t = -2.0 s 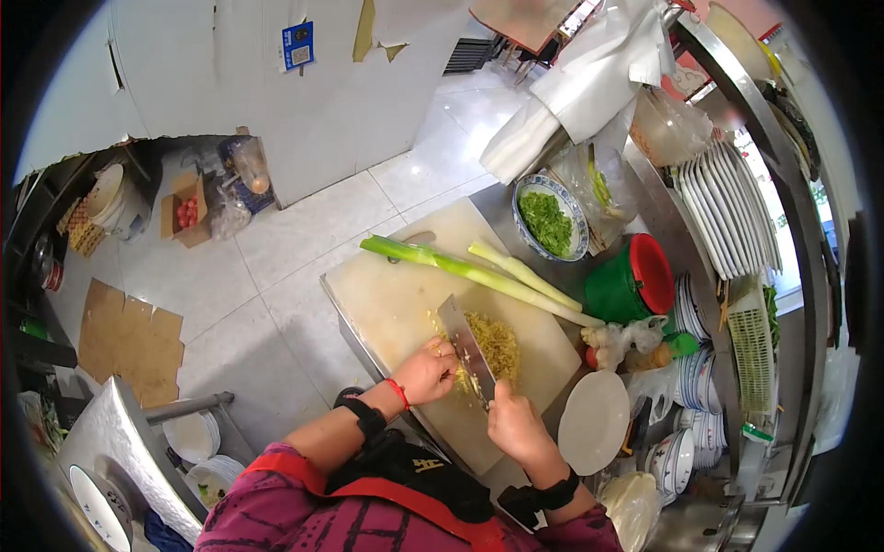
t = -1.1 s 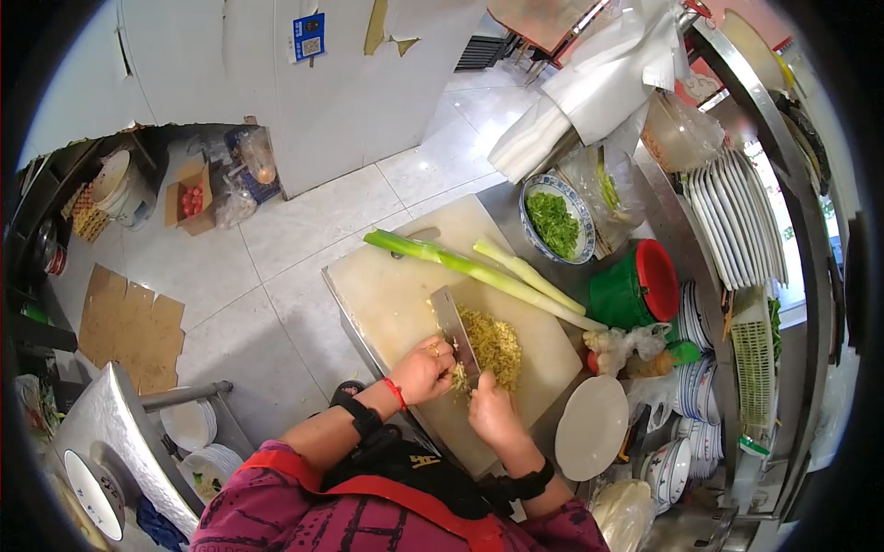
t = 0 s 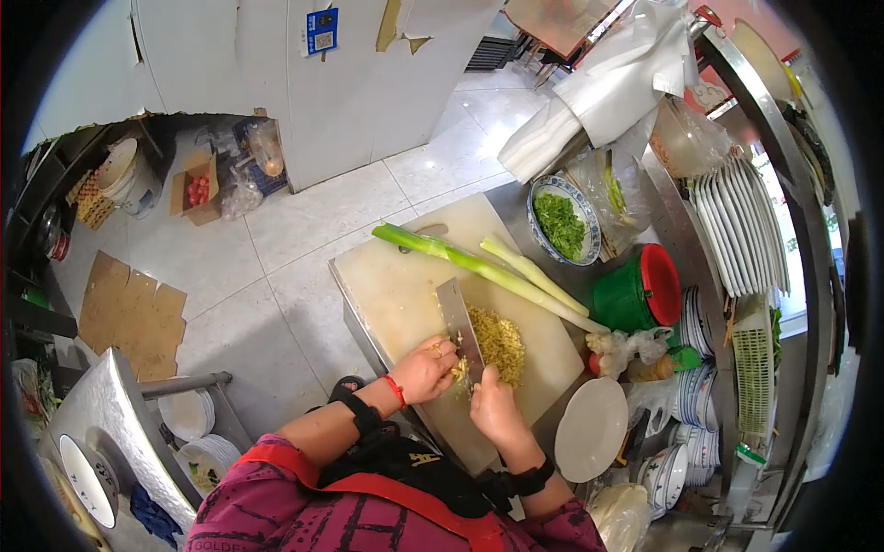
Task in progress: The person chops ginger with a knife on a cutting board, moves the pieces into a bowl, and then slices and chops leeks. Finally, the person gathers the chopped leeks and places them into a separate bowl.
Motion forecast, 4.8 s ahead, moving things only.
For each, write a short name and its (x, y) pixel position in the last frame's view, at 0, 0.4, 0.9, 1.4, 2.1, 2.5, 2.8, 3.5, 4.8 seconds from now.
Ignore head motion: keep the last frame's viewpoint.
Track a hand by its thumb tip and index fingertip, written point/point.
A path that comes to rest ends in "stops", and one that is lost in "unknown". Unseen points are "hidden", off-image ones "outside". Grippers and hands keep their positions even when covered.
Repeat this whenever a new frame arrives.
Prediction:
right hand: (476, 387)/(487, 375) (475, 387)/(483, 377) (479, 397)/(488, 384) (479, 398)/(487, 388) (479, 397)/(484, 385) (474, 387)/(483, 378) (478, 408)/(487, 397) (475, 404)/(480, 394) (467, 395)/(475, 388)

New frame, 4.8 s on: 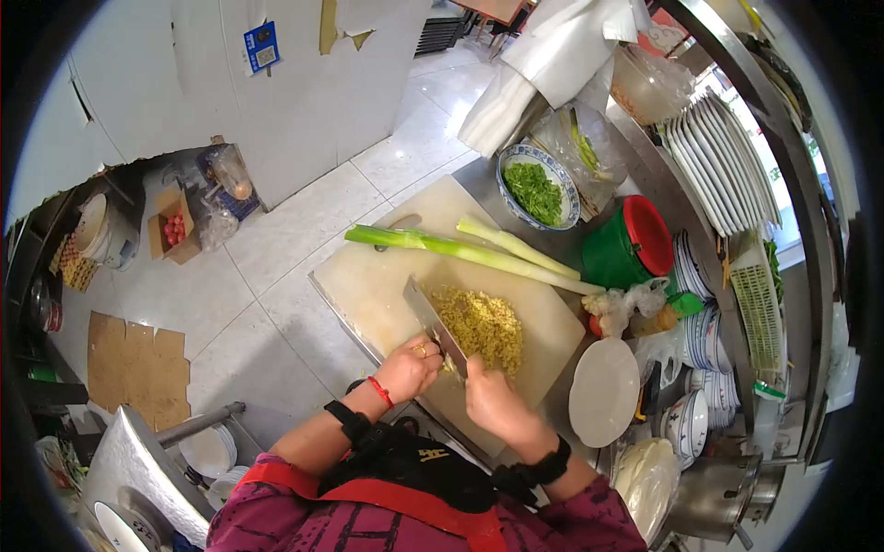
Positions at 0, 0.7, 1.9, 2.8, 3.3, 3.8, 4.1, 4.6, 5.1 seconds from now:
steel cleaver: (434, 323) (428, 324) (545, 329) (496, 314) (459, 321) (483, 311) (498, 316) (464, 316) (535, 331)
chopped yellow ginger: (482, 328) (479, 328) (480, 332) (479, 337) (478, 346) stops
left hand: (436, 369)/(439, 365) (428, 371)/(428, 370) (446, 338)/(442, 308) (463, 361)/(450, 306) (441, 354)/(432, 307) (445, 337)/(456, 316) (432, 344)/(440, 320) (438, 357)/(434, 315) (472, 395)/(484, 389)
right hand: (469, 383)/(475, 374) (468, 384)/(472, 375) (542, 392)/(553, 383) (507, 378)/(514, 369) (489, 379)/(497, 371) (500, 379)/(508, 369) (513, 377)/(523, 368) (494, 380)/(498, 370) (530, 397)/(551, 369)

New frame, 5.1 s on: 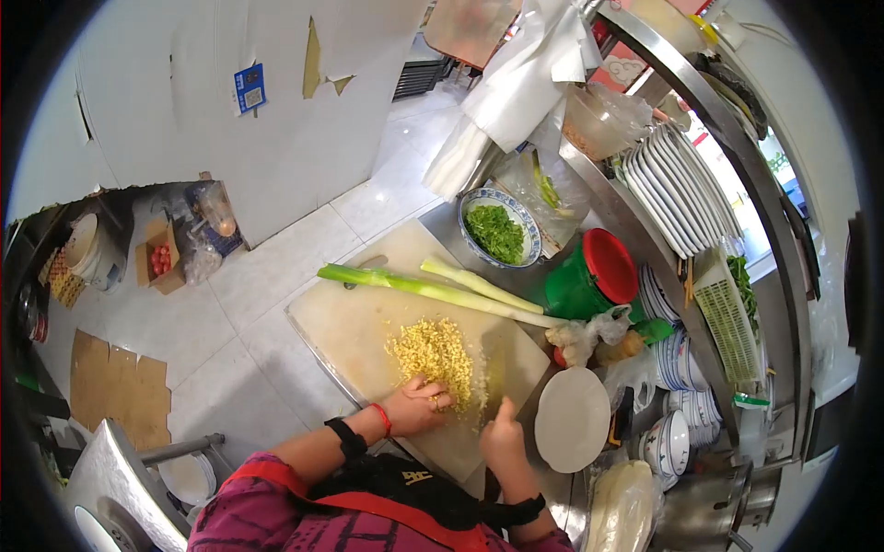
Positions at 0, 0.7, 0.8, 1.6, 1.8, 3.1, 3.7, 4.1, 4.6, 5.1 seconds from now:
steel cleaver: (495, 362) (445, 335) (430, 343) (446, 342) (427, 340) (435, 340) (446, 344) (450, 358) (424, 357) (443, 360)
left hand: (435, 422)/(446, 417) (403, 365)/(405, 356) (401, 369)/(401, 355) (399, 360)/(411, 343) (398, 365)/(410, 351) (390, 402)/(383, 363) (408, 373)/(412, 362) (403, 382)/(403, 348) (401, 374)/(404, 348) (401, 380)/(400, 364)
right hand: (492, 424)/(511, 397) (467, 405)/(476, 360) (452, 409)/(459, 367) (462, 408)/(471, 364) (452, 407)/(457, 365) (452, 408)/(459, 364) (454, 416)/(467, 413) (463, 414)/(473, 417) (448, 413)/(457, 411) (455, 421)/(461, 417)

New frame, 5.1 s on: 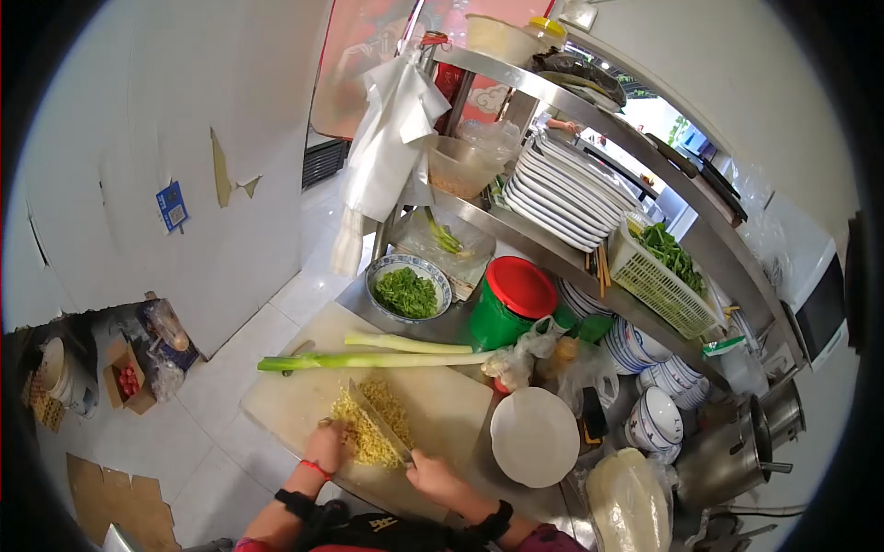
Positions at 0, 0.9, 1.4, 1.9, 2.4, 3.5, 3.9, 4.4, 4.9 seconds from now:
steel cleaver: (378, 418) (363, 416) (424, 402) (404, 404) (454, 414) (400, 410) (376, 416) (380, 412) (395, 412)
left hand: (349, 445)/(345, 431) (315, 420)/(320, 407) (358, 401)/(351, 380) (395, 428)/(392, 429) (392, 433)/(398, 426) (375, 427)/(372, 423) (349, 424)/(344, 421) (331, 419)/(333, 411) (355, 429)/(360, 424)
right hand: (406, 468)/(412, 464) (400, 463)/(410, 460) (449, 449)/(456, 445) (432, 457)/(441, 453) (472, 461)/(473, 457) (425, 464)/(425, 452) (407, 468)/(409, 454) (409, 462)/(413, 456) (424, 458)/(427, 454)

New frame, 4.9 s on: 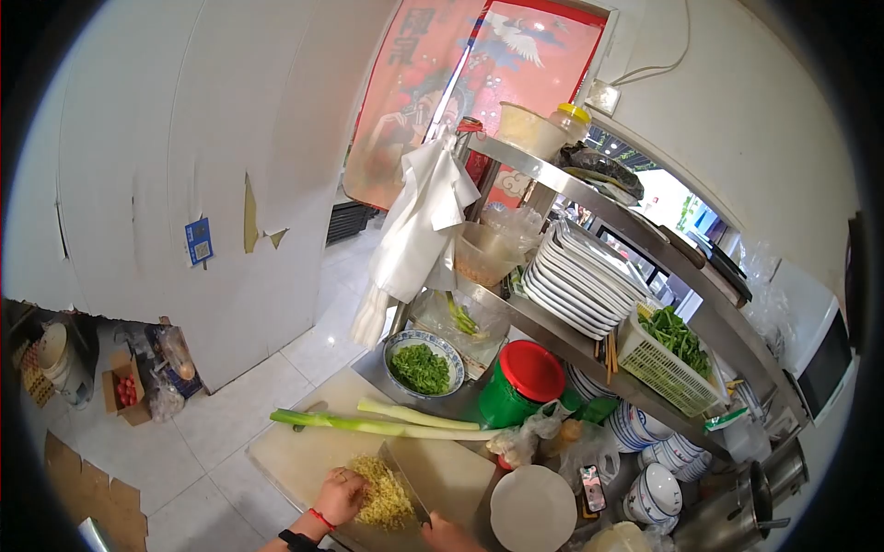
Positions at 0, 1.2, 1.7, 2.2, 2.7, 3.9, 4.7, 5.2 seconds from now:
steel cleaver: (402, 480) (425, 484) (424, 487) (409, 498) (397, 489) (404, 479) (366, 478) (369, 478)
left hand: (361, 491)/(367, 487) (393, 494)/(396, 488) (365, 496)/(365, 490) (352, 497)/(352, 492) (364, 497)/(364, 493) (367, 513)/(357, 481) (356, 510)/(354, 497) (351, 511)/(345, 490)
right hand: (425, 524)/(429, 521) (444, 528)/(437, 528) (443, 533)/(436, 530) (433, 540)/(428, 537) (417, 534)/(415, 530) (435, 522)/(442, 517) (400, 523)/(408, 519) (403, 522)/(411, 517)

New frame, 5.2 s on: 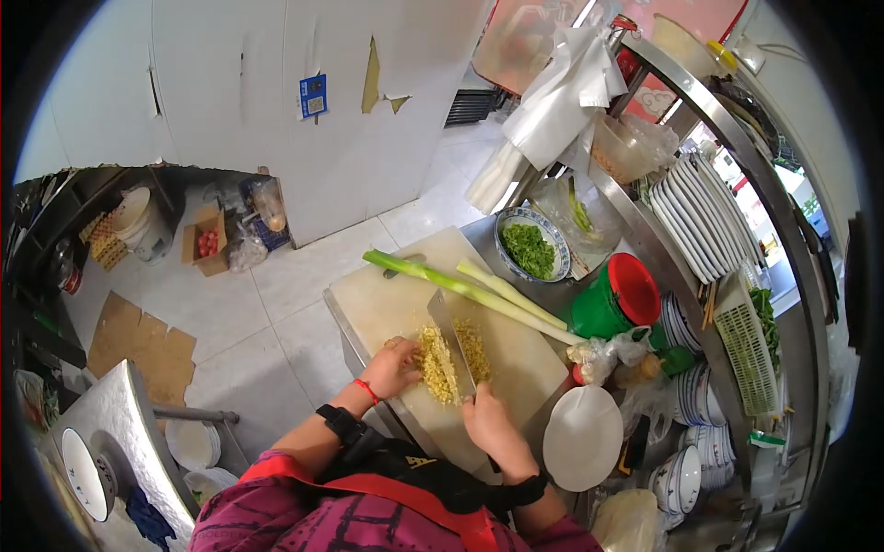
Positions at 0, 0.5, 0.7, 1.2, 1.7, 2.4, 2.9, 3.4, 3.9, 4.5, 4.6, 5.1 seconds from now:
steel cleaver: (450, 341) (480, 339) (500, 346) (480, 334) (499, 340) (477, 334) (473, 336) (454, 338) (460, 340) (465, 342) (458, 338) (441, 345)
left hand: (416, 375)/(418, 350) (417, 372)/(419, 345) (417, 369)/(418, 342) (414, 367)/(415, 346) (414, 367)/(416, 348) (417, 383)/(417, 348) (428, 360)/(439, 344) (405, 366)/(412, 340) (425, 391)/(420, 353) (414, 357)/(417, 330) (419, 363)/(425, 338) (402, 363)/(408, 336)
right hand: (468, 399)/(478, 397) (496, 393)/(505, 395) (506, 396)/(515, 398) (492, 389)/(501, 389) (507, 394)/(515, 396) (490, 388)/(499, 390) (484, 396)/(492, 398) (469, 398)/(477, 399) (473, 398)/(483, 398) (480, 392)/(489, 392) (473, 393)/(481, 393) (459, 398)/(466, 398)

